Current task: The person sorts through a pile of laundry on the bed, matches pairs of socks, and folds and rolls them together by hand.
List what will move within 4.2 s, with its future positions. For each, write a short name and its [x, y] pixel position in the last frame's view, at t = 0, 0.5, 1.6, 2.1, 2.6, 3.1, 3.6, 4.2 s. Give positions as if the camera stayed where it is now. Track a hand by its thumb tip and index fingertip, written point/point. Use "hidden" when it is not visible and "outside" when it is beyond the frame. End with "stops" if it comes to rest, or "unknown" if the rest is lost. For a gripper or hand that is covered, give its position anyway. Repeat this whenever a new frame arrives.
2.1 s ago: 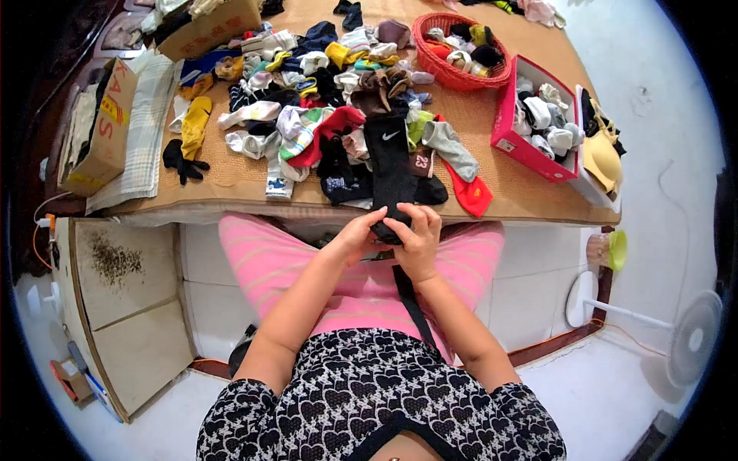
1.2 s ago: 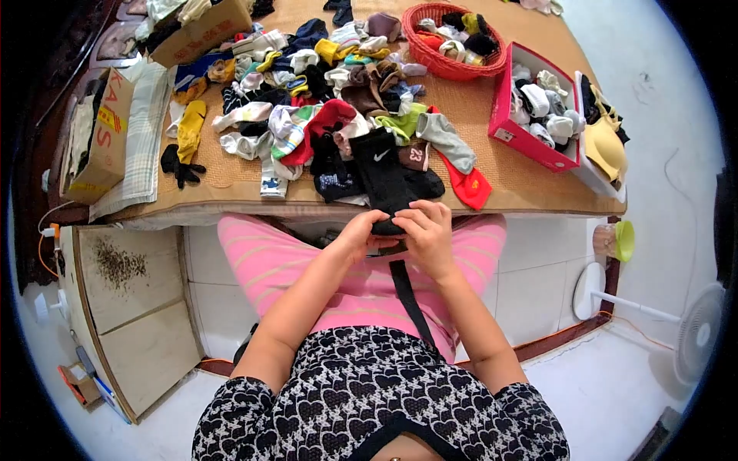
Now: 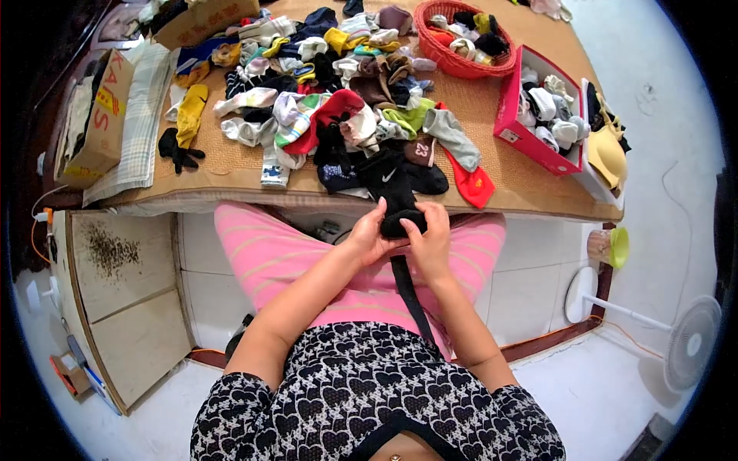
pair of black Nike socks: [394, 196] [391, 208] [392, 211] [395, 215] [386, 212] [395, 218] [398, 217] [408, 218]
left hand: [378, 197]/[404, 204] [387, 207]/[402, 213] [392, 217]/[373, 210] [393, 212]/[387, 212] [367, 198]/[367, 196] [402, 231]/[404, 225] [397, 225]/[402, 219] [408, 232]/[410, 206]
right hand: [406, 222]/[415, 208] [409, 217]/[411, 213] [407, 235]/[418, 231] [406, 242]/[415, 240] [406, 231]/[412, 231] [406, 236]/[417, 232] [412, 247]/[412, 229] [421, 228]/[438, 199]

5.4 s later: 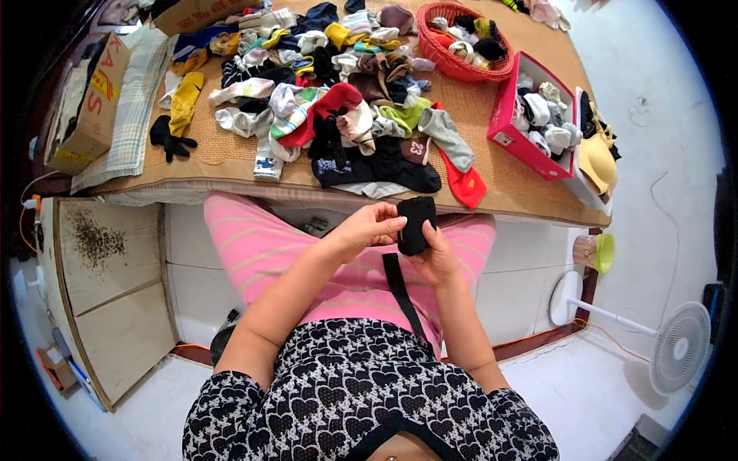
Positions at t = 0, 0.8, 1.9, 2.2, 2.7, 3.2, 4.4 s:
pair of black Nike socks: [416, 224] [400, 216] [464, 188] [414, 200] [434, 195] [444, 194] [399, 182]
left hand: [402, 216]/[401, 219] [397, 224]/[400, 210] [422, 220]/[424, 201] [399, 208]/[399, 197] [417, 178]/[427, 181] [395, 207]/[411, 201] [347, 164]/[350, 161]
right hand: [426, 221]/[410, 215] [412, 224]/[406, 214] [517, 195]/[497, 173] [473, 191]/[463, 180] [400, 243]/[384, 243] [494, 191]/[480, 173] [457, 192]/[469, 190]

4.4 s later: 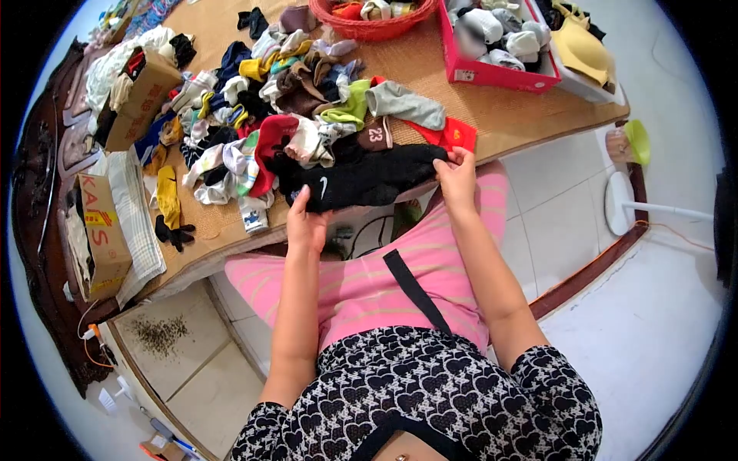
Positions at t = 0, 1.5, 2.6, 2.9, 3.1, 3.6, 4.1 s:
pair of black Nike socks: [371, 179] [371, 184] [359, 229] [349, 240] [358, 235] [360, 237] [353, 235]
left hand: [311, 188]/[316, 181] [371, 202]/[402, 222] [373, 233]/[379, 222] [372, 234]/[386, 224] [387, 249]/[394, 225] [380, 237]/[392, 223] [372, 232]/[381, 218]
right hand: [439, 158]/[452, 149] [423, 182]/[428, 157] [406, 251]/[389, 243] [397, 263]/[393, 256] [398, 236]/[409, 228] [400, 256]/[390, 243] [399, 258]/[389, 238]

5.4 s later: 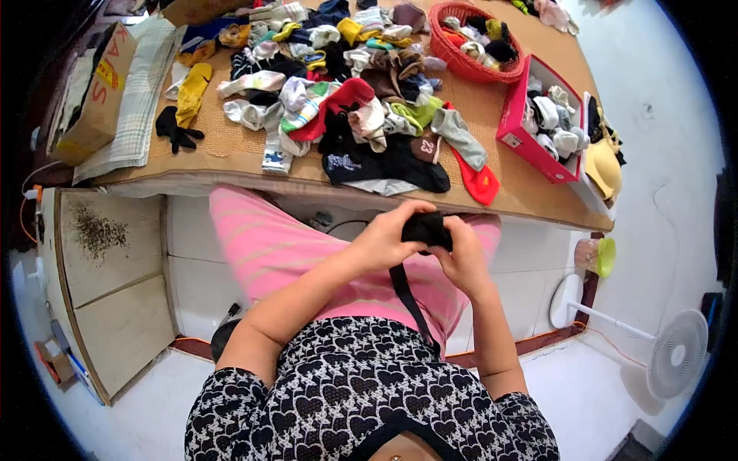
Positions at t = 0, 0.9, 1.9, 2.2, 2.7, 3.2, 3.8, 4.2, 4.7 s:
pair of black Nike socks: [426, 229] [421, 223] [431, 140] [453, 25] stops
yellow Nike sock: [191, 93] [191, 93] [191, 93] [191, 93] [207, 71] [301, 52] [236, 77] [266, 210] [297, 175]
yellow Nike sock: [353, 30] [353, 30] [353, 30] [353, 30] [353, 30] [364, 36] [292, 31] [292, 156] [297, 100]
small white sock: hidden hidden hidden hidden hidden [358, 63] [280, 72] [283, 200] [312, 145]
light gray sock: [459, 136] [459, 136] [459, 136] [459, 136] [459, 136] [459, 136] [460, 134] [422, 102] [414, 58]
bright red sock: [481, 183] [481, 183] [481, 183] [481, 183] [481, 183] [481, 183] [489, 185] [429, 132] [424, 87]
left hand: [423, 247]/[433, 210] [403, 221]/[404, 212] [362, 178]/[359, 157] [254, 126]/[250, 116] [208, 79]/[203, 72] [352, 39]/[350, 33] [200, 64]/[211, 51] [233, 162]/[255, 147] [260, 125]/[283, 115]
right hand: [434, 249]/[440, 224] [412, 235]/[410, 210] [420, 137]/[422, 123] [459, 60]/[462, 58] [397, 140]/[398, 134] [396, 143]/[398, 136] [448, 153]/[476, 142] [347, 131]/[366, 98] [330, 111]/[340, 102]

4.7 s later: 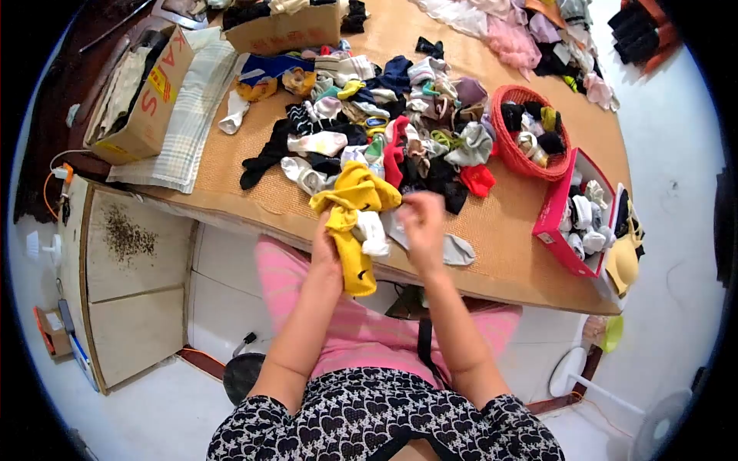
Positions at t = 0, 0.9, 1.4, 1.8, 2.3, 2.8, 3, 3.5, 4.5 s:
yellow Nike sock: [352, 256] [391, 234] [438, 219] stops
yellow Nike sock: [366, 189] [492, 275] [480, 288] [462, 308] [437, 288] [435, 281] [432, 274] [426, 261] [415, 264]
left hand: [326, 206]/[348, 198] [383, 215]/[397, 207] [451, 272]/[440, 240] [446, 284]/[442, 282] [372, 233]/[376, 236] [367, 231]/[365, 233] [373, 235]/[368, 229] [384, 245]/[376, 227] [417, 282]/[423, 274]
right hand: [398, 212]/[406, 201] [501, 265]/[494, 263] [484, 288]/[478, 279] [458, 314]/[457, 303] [485, 308]/[490, 305] [505, 288]/[504, 284] [505, 282]/[500, 277] [472, 275]/[485, 268] [464, 244]/[470, 233]

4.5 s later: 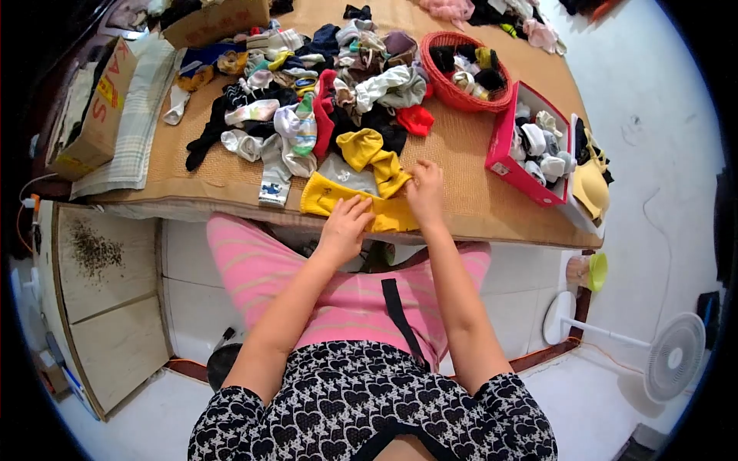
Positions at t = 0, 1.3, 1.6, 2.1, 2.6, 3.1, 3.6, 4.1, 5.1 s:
yellow Nike sock: [376, 160] [367, 210] [365, 209] [360, 206] [395, 231] [391, 189] [384, 201] [385, 207] [385, 221]
yellow Nike sock: [360, 207] hidden hidden [362, 215] [399, 238] [384, 189] [377, 201] [379, 206] [380, 220]
left hand: [366, 226]/[370, 216] [299, 191]/[305, 184] [298, 200]/[297, 191] [357, 215]/[361, 218] [385, 178]/[404, 176] [374, 194]/[376, 206] [385, 229]/[394, 227] [383, 232]/[399, 233] [388, 240]/[399, 239]
right hand: [408, 180]/[412, 167] [421, 214]/[423, 199] [416, 204]/[426, 193] [423, 208]/[432, 206] [402, 312]/[401, 309] [400, 251]/[400, 248] [397, 262]/[395, 242] [396, 242]/[408, 225] [402, 263]/[404, 246]

